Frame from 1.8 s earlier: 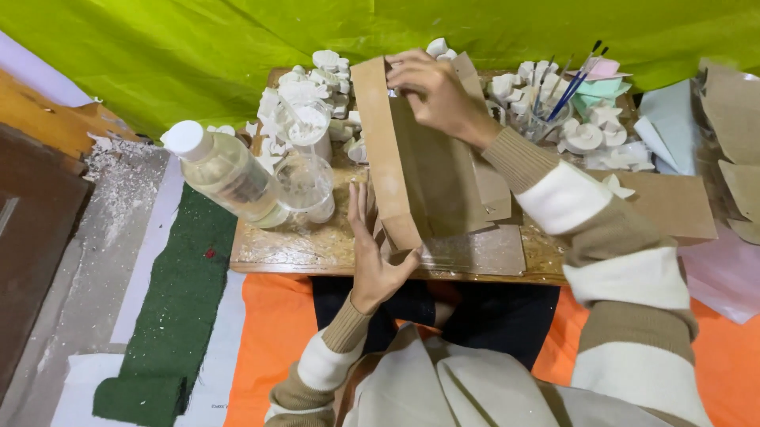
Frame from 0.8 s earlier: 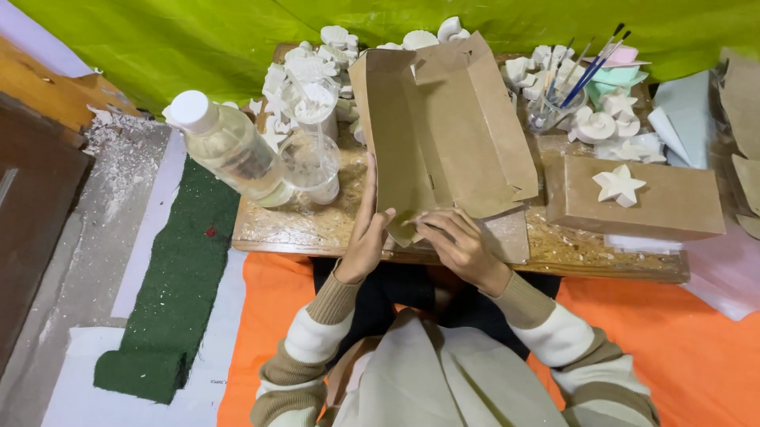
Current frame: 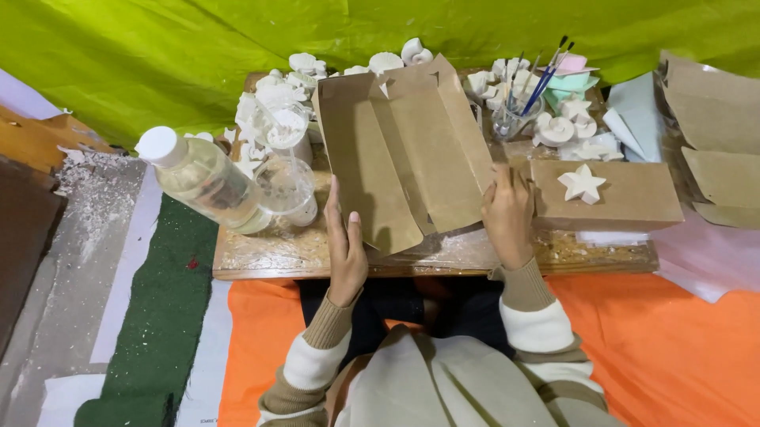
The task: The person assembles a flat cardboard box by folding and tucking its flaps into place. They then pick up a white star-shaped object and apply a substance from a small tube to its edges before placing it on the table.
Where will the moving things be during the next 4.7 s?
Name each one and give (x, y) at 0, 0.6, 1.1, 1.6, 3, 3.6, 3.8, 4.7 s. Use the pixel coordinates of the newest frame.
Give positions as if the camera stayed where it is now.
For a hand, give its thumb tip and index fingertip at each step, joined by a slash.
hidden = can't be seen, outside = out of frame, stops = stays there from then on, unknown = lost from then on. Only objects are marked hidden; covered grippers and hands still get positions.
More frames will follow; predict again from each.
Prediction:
brown cardboard clamshell box: (404, 152) (433, 152) (429, 150) (431, 152) stops
left hand: (352, 215)/(335, 175) (389, 242)/(389, 204) (370, 226)/(371, 228) (368, 224)/(367, 225) (371, 226)/(374, 227) (370, 230)/(377, 226) (366, 231)/(376, 226) (372, 231)/(373, 230)
right hand: (497, 185)/(492, 165) (499, 187)/(501, 171) (395, 256)/(394, 242) (386, 255)/(381, 247) (386, 261)/(377, 243) (391, 243)/(381, 240) (388, 240)/(382, 240) (389, 237)/(383, 235)

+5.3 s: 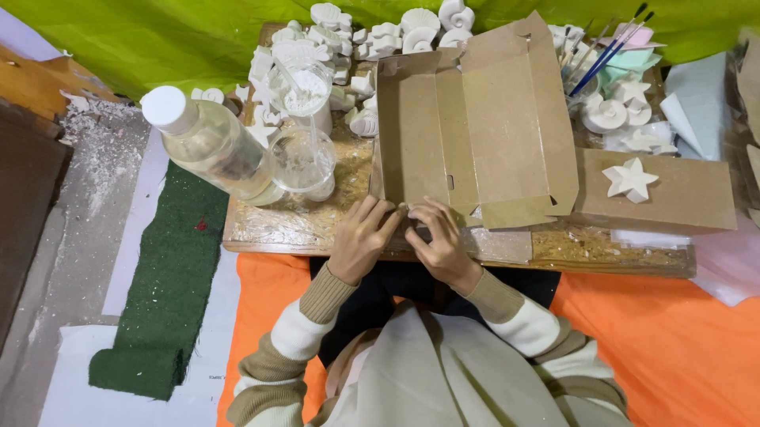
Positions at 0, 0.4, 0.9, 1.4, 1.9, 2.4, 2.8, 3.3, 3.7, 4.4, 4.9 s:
brown cardboard clamshell box: (471, 127) (474, 126) (475, 127) (476, 132) (475, 131) (472, 132) (468, 135) (460, 137) (443, 131) (446, 124) (438, 121)
left hand: (400, 212)/(404, 208) (398, 209)/(403, 211) (395, 212)/(402, 211) (390, 226)/(399, 217) (394, 215)/(395, 221) (388, 217)/(389, 218) (388, 219)/(386, 206) (380, 212)/(393, 211) (377, 196)/(391, 194) (417, 219)/(409, 192) (407, 205)/(407, 211)
right hand: (408, 222)/(408, 228) (409, 221)/(409, 224) (410, 225)/(410, 232) (414, 227)/(408, 222) (417, 222)/(408, 221) (411, 213)/(397, 215) (470, 239)/(493, 203) (541, 220)/(547, 205) (503, 224)/(530, 192) (469, 212)/(464, 208) (472, 197)/(465, 196)

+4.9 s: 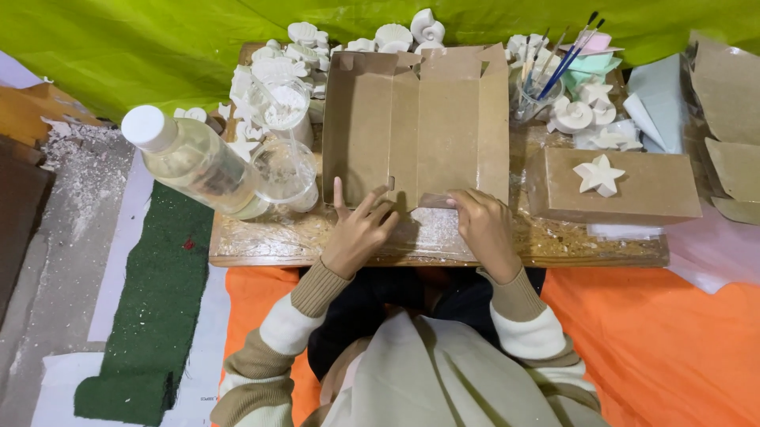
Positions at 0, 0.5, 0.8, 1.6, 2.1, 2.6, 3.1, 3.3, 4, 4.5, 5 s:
left hand: (391, 210)/(392, 217) (410, 197)/(412, 203) (413, 193)/(415, 198) (421, 193)/(420, 200) (430, 193)/(429, 201) (430, 192)/(429, 197) (430, 193)/(435, 193) (425, 193)/(424, 202) (434, 194)/(430, 204) stops
right hand: (453, 199)/(446, 198) (450, 198)/(443, 200) (454, 198)/(442, 202) (452, 198)/(443, 203) (458, 196)/(443, 201) (458, 201)/(449, 193) (478, 218)/(472, 213) (476, 205)/(472, 207) (482, 208)/(473, 208) (476, 215)/(464, 204) (468, 211)/(460, 201)

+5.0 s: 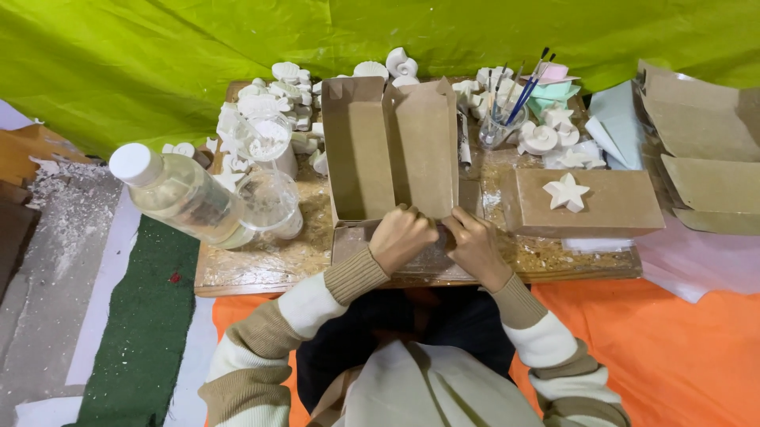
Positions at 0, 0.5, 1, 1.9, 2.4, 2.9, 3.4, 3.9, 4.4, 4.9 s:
brown cardboard clamshell box: (389, 149) (386, 147) (462, 147) (511, 168) (432, 149) (438, 157) (422, 162) (428, 159) (424, 154) (417, 151)
left hand: (419, 222)/(419, 227) (414, 227)/(418, 230) (429, 266)/(430, 259) (380, 155)/(415, 120) (371, 242)/(360, 202) (392, 243)/(395, 242) (399, 249)/(396, 249) (395, 233)/(399, 236) stops
right hand: (452, 234)/(444, 225) (452, 223)/(452, 231) (634, 176)/(709, 116) (545, 235)/(536, 226) (426, 228)/(456, 216) (448, 242)/(478, 218) (440, 252)/(436, 240) (445, 244)/(445, 244) (429, 238)/(425, 237) (412, 237)/(415, 241)

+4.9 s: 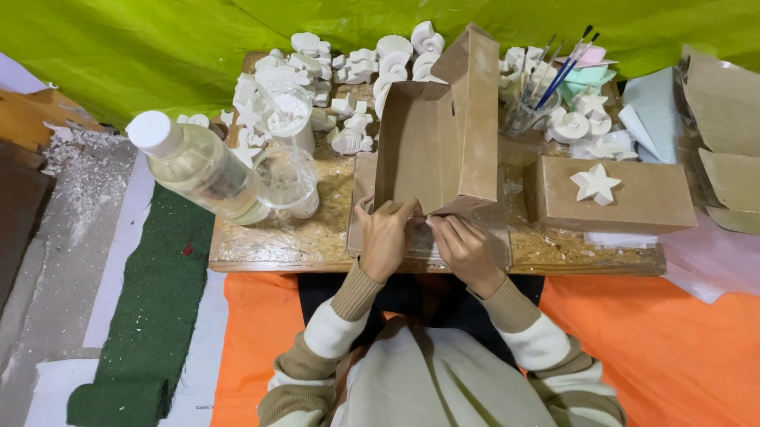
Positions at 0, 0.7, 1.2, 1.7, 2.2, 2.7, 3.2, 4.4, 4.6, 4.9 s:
brown cardboard clamshell box: (439, 128) (436, 128) (438, 127) (429, 130) (437, 133) (435, 128) (432, 126) (454, 134) (466, 145) (450, 184)
left hand: (415, 217)/(417, 220) (414, 214)/(421, 216) (408, 220)/(416, 220) (374, 219)/(385, 220) (366, 228)/(375, 224) (376, 219)/(381, 189) (401, 221)/(405, 215) (403, 232)/(406, 234) (443, 252)/(447, 249) (445, 263)/(445, 239)
right hand: (429, 218)/(432, 223) (439, 221)/(441, 223) (433, 222)/(431, 218) (429, 221)/(431, 222) (430, 214)/(441, 221) (425, 216)/(436, 223) (430, 221)/(432, 223) (450, 231)/(471, 226) (454, 232)/(540, 217) (527, 194)/(540, 174)

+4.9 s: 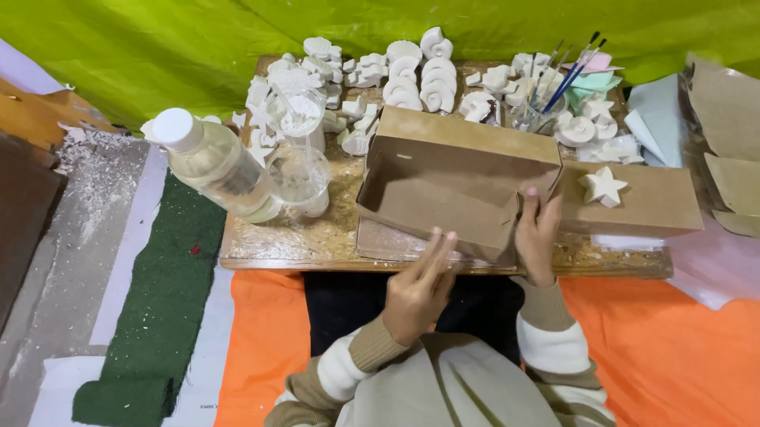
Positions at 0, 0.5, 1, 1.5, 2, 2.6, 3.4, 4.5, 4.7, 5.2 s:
brown cardboard clamshell box: (457, 184) (458, 198) (448, 199) (445, 183) (443, 186) (447, 187) (445, 182) (449, 184) (453, 183) (454, 171)
left hand: (453, 260)/(454, 236) (401, 212)/(371, 168) (389, 186)/(390, 186) (388, 180)/(365, 161) (380, 200)/(358, 162) (351, 210)/(353, 195) (403, 172)/(404, 171) (390, 198)/(375, 154) (385, 207)/(371, 155) (422, 244)/(373, 171)
right hand: (532, 196)/(545, 177) (522, 173)/(512, 169) (498, 187)/(501, 173) (495, 177)/(520, 152) (477, 189)/(481, 170) (474, 182)/(473, 182) (470, 181)/(472, 181) (515, 208)/(513, 186) (527, 217)/(519, 197) (512, 212)/(520, 186)

